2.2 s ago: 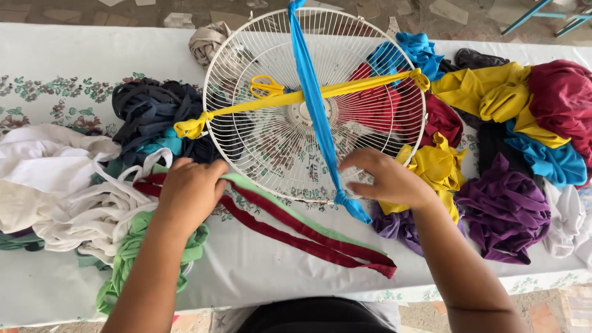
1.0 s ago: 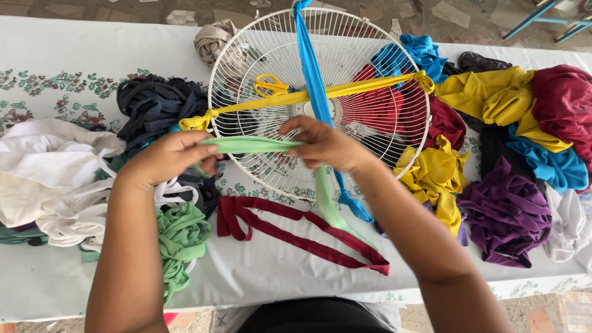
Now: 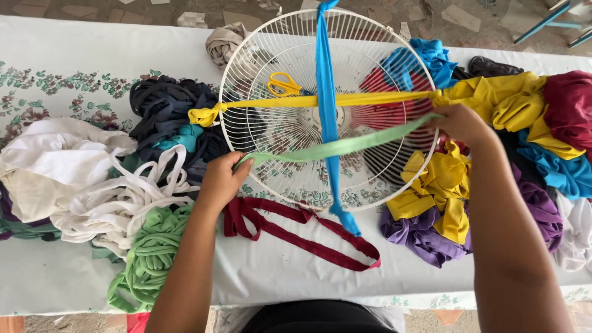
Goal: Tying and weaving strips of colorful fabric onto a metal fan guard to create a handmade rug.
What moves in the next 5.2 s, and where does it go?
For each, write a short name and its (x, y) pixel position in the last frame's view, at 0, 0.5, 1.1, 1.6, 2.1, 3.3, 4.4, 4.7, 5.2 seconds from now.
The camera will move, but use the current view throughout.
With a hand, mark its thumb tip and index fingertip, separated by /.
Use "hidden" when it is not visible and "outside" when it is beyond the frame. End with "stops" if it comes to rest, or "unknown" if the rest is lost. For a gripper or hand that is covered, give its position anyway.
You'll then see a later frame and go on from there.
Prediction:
light green fabric strip: (338, 148) (348, 127) (322, 125) (324, 120) (322, 118) (325, 121) (339, 126) (342, 126) (342, 122)
left hand: (251, 160)/(247, 157) (253, 186)/(261, 193) (292, 202)/(295, 213) (298, 204)/(295, 218) (301, 209)/(301, 205) (293, 216)/(291, 207) (300, 194)/(298, 188) (290, 191)/(289, 184) (314, 207)/(308, 202)
right hand: (428, 126)/(427, 121) (465, 54)/(460, 60) (354, 65)/(376, 36) (299, 205)/(282, 194) (306, 191)/(300, 187) (313, 195)/(308, 189) (308, 210)/(307, 188) (324, 208)/(327, 195) (316, 181)/(330, 192)

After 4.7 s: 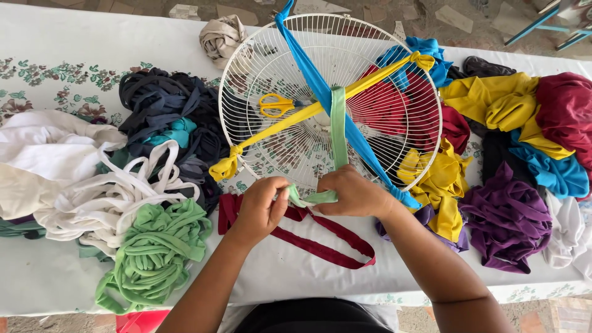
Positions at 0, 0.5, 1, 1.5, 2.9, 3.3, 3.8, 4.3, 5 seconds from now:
light green fabric strip: (339, 125) (338, 120) (339, 123) (338, 124) (336, 123) (337, 122) (332, 120) (329, 116) (322, 115)
left hand: (285, 191)/(284, 184) (309, 208)/(304, 202) (313, 194)/(312, 187) (313, 206)/(312, 197) (304, 204)/(305, 196) (305, 196)/(309, 184) (308, 193)/(294, 190) (288, 201)/(281, 197) (269, 188)/(267, 186)
right hand: (320, 207)/(322, 195) (312, 180)/(325, 192) (313, 206)/(321, 204) (323, 190)/(325, 196) (321, 207)/(317, 190) (324, 203)/(315, 190) (311, 189)/(301, 184) (304, 182)/(300, 176) (284, 182)/(280, 180)

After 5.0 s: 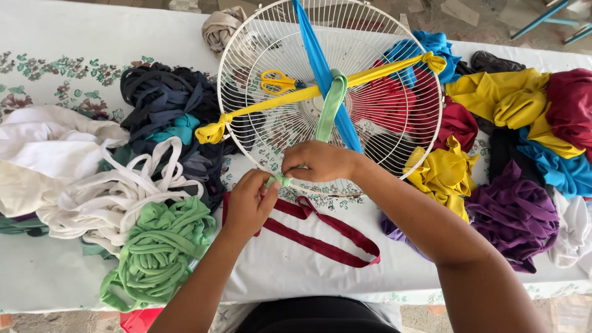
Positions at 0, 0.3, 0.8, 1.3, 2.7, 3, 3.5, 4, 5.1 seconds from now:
white wire fan guard: (329, 98) (328, 101) (327, 103) (330, 107) (323, 106) (323, 117) (325, 122) (369, 110) (347, 138)
light green fabric strip: (328, 111) (330, 114) (330, 117) (330, 121) (317, 114) (316, 133) (318, 129) (357, 128) (334, 145)
beige fabric bundle: (225, 31) (225, 31) (225, 31) (225, 31) (225, 31) (225, 31) (225, 31) (225, 31) (224, 99)
left hand: (273, 185)/(271, 183) (286, 196)/(274, 193) (286, 203)/(283, 202) (274, 213)/(261, 218) (271, 197)/(263, 188) (286, 226)/(279, 216) (254, 194)/(266, 184) (238, 118)/(234, 103) (229, 110)/(224, 85)
right hand: (289, 179)/(285, 177) (282, 179)/(285, 177) (286, 181)/(279, 176) (278, 175)/(283, 163) (416, 144)/(417, 138) (420, 146)/(413, 150) (417, 170)/(407, 162) (461, 185)/(457, 174) (413, 230)/(413, 214)

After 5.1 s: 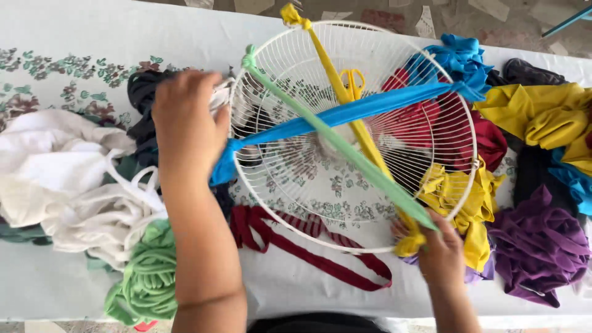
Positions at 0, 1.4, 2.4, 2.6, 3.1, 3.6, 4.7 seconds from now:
white wire fan guard: (352, 135) (316, 115) (325, 107) (329, 109) (328, 113) (326, 111) (323, 112)
light green fabric strip: (339, 142) (320, 106) (326, 103) (331, 105) (331, 115) (327, 120) (331, 112)
beige fabric bundle: (218, 97) (194, 57) (192, 146) stops
left hand: (225, 109)/(219, 82) (179, 70)/(198, 48) (348, 248)/(349, 237) (336, 207)/(354, 220) (316, 210)/(329, 225) (337, 215)/(346, 222) (335, 223)/(342, 221)
right hand: (419, 232)/(419, 216) (389, 203)/(382, 192) (354, 209)/(354, 196) (368, 196)/(377, 172) (350, 222)/(351, 215) (345, 205)/(348, 199) (342, 211)/(335, 202)

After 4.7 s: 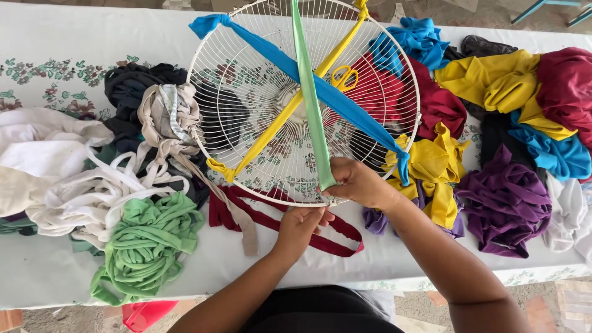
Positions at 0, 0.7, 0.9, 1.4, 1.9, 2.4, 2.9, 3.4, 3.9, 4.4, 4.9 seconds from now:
white wire fan guard: (303, 102) (301, 105) (300, 105) (300, 104) (301, 105) (302, 104) (301, 105) (298, 108) (298, 109) (298, 106) (319, 106)
left hand: (321, 211)/(329, 209) (319, 206)/(329, 203) (319, 205)/(327, 205) (321, 206)/(323, 204) (319, 206)/(321, 206) (319, 212)/(325, 210) (325, 249)/(313, 253) (328, 212)/(322, 205) (326, 220)/(329, 202) (304, 204)/(296, 202) (297, 206)/(300, 189)
right hand: (327, 196)/(319, 188) (332, 197)/(327, 196) (331, 196)/(322, 191) (330, 198)/(320, 194) (336, 214)/(321, 192) (334, 215)/(321, 202) (333, 210)/(317, 186) (329, 219)/(317, 206) (314, 191)/(309, 190) (311, 186)/(305, 178) (296, 235)/(295, 230)

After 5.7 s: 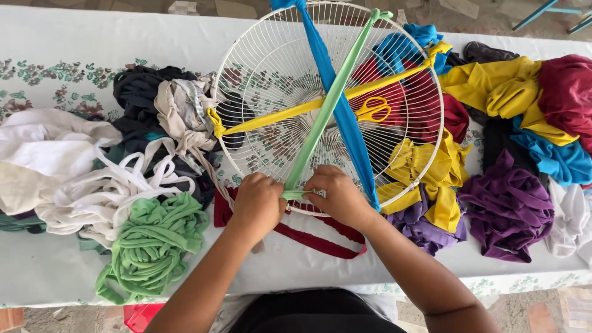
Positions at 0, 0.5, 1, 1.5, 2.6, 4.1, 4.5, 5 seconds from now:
white wire fan guard: (327, 109) (323, 104) (328, 106) (326, 108) (326, 106) (332, 112) (333, 114) (339, 108)
light green fabric strip: (328, 105) (328, 104) (331, 104) (329, 106) (332, 106) (332, 112) (335, 114) (347, 109)
left hand: (278, 196)/(280, 189) (296, 207)/(302, 194) (289, 199)/(289, 185) (304, 199)/(303, 189) (316, 199)/(316, 193) (327, 221)/(334, 196) (333, 223)/(331, 189) (256, 201)/(248, 193)
right hand: (306, 199)/(307, 191) (309, 191)/(307, 184) (302, 194)/(294, 194) (314, 200)/(308, 189) (326, 202)/(332, 197) (328, 232)/(340, 229) (331, 222)/(351, 217) (390, 197)/(375, 187)

